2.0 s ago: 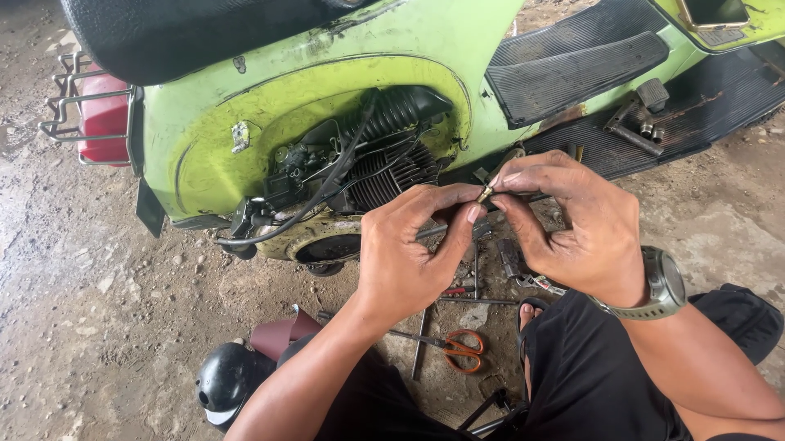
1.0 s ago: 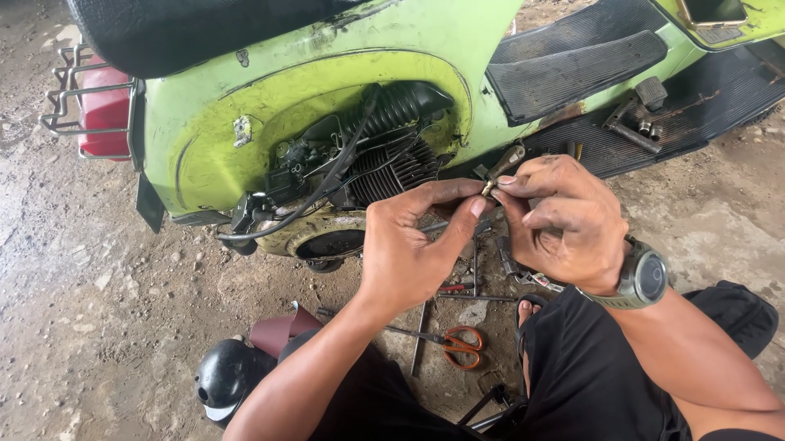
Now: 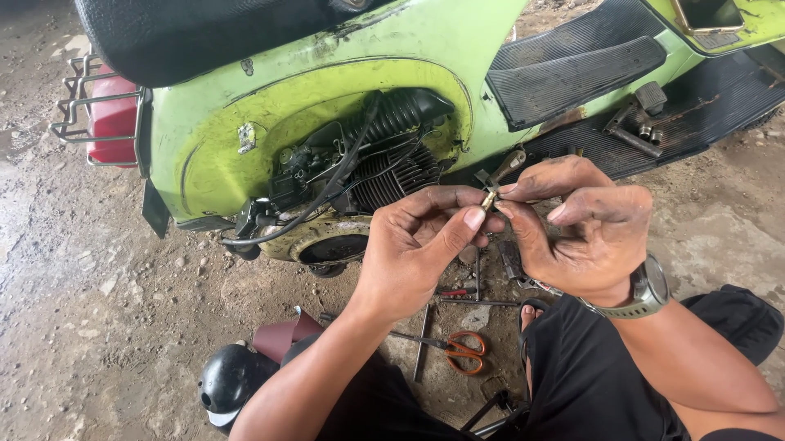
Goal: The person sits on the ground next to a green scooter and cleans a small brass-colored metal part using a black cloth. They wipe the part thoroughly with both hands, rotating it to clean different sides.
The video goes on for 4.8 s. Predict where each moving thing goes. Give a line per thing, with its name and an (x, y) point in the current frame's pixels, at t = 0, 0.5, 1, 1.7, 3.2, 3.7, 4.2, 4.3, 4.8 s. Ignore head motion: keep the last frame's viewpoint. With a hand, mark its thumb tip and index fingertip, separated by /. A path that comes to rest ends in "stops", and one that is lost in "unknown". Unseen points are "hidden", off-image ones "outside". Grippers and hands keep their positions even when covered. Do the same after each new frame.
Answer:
small brass carburetor jet: (488, 201) (484, 202) (480, 191) (487, 197) (494, 180) (495, 186) (483, 190) (483, 190) (477, 182)
left hand: (473, 218)/(484, 201) (472, 219)/(473, 205) (463, 208)/(473, 194) (468, 210)/(476, 193) (481, 198)/(483, 179) (478, 201)/(482, 183) (469, 206)/(472, 189) (467, 204)/(470, 187) (467, 202)/(473, 180)
right hand: (511, 211)/(567, 211) (500, 200)/(514, 226) (499, 200)/(529, 217) (504, 206)/(529, 173) (509, 193)/(556, 176) (509, 201)/(558, 175) (498, 201)/(543, 188) (497, 202)/(540, 188) (547, 161)/(607, 152)

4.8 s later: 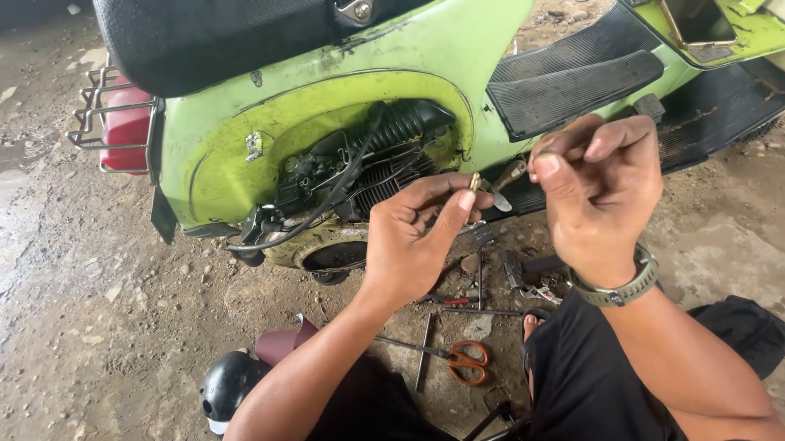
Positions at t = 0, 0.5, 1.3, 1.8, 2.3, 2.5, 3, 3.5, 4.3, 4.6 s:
small brass carburetor jet: (475, 185) (477, 197) (481, 196) (481, 196) (466, 192) (469, 195) (480, 199) (482, 202) (489, 202) (491, 202)
thin dark cleaning wire: (531, 172) (518, 181) (517, 190) (516, 190) (499, 200) (490, 203) (494, 200) (495, 205) hidden hidden
left hand: (465, 205)/(471, 184) (468, 212)/(473, 192) (480, 223)/(472, 194) (479, 218)/(475, 192) (469, 213)/(462, 192) (473, 213)/(471, 190) (482, 223)/(472, 197) (484, 224)/(474, 200) (486, 225)/(483, 203) (486, 222)/(481, 203)
right hand: (541, 165)/(597, 156) (514, 192)/(551, 166) (507, 197)/(519, 184) (519, 196)/(518, 181) (510, 203)/(499, 176) (502, 212)/(497, 193) (501, 217)/(507, 198) (502, 221)/(509, 206) (499, 217)/(511, 199) (501, 215)/(511, 198)

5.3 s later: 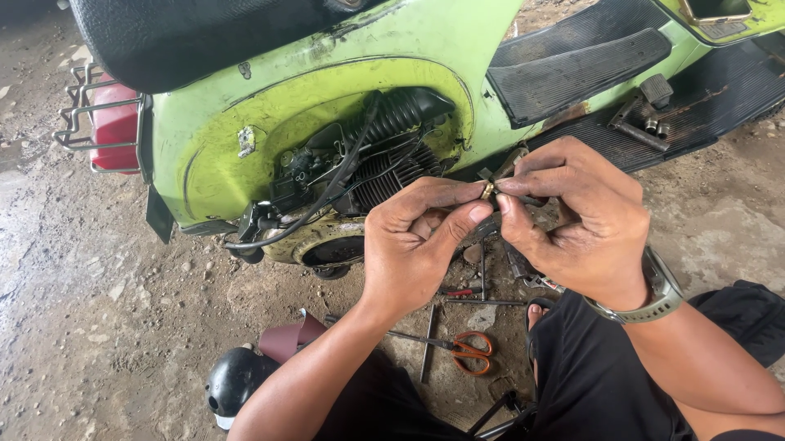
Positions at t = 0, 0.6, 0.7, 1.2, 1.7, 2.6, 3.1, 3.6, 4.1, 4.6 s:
small brass carburetor jet: (488, 191) (489, 190) (489, 189) (490, 190) (492, 188) (490, 193) (489, 199) (487, 197) (483, 201) (490, 207)
left hand: (483, 213)/(480, 194) (480, 213)/(482, 192) (480, 213)/(482, 192) (481, 215)/(483, 197) (484, 209)/(480, 191) (474, 207)/(478, 195) (463, 208)/(479, 196) (462, 208)/(476, 195) (475, 217)/(481, 194) (480, 224)/(486, 202)
right hand: (500, 203)/(510, 187) (505, 195)/(513, 185) (504, 194)/(512, 184) (497, 197)/(510, 186) (501, 195)/(508, 183) (496, 203)/(513, 199) (498, 204)/(505, 206) (496, 200)/(504, 208) (518, 180)/(509, 192) (523, 192)/(517, 196)

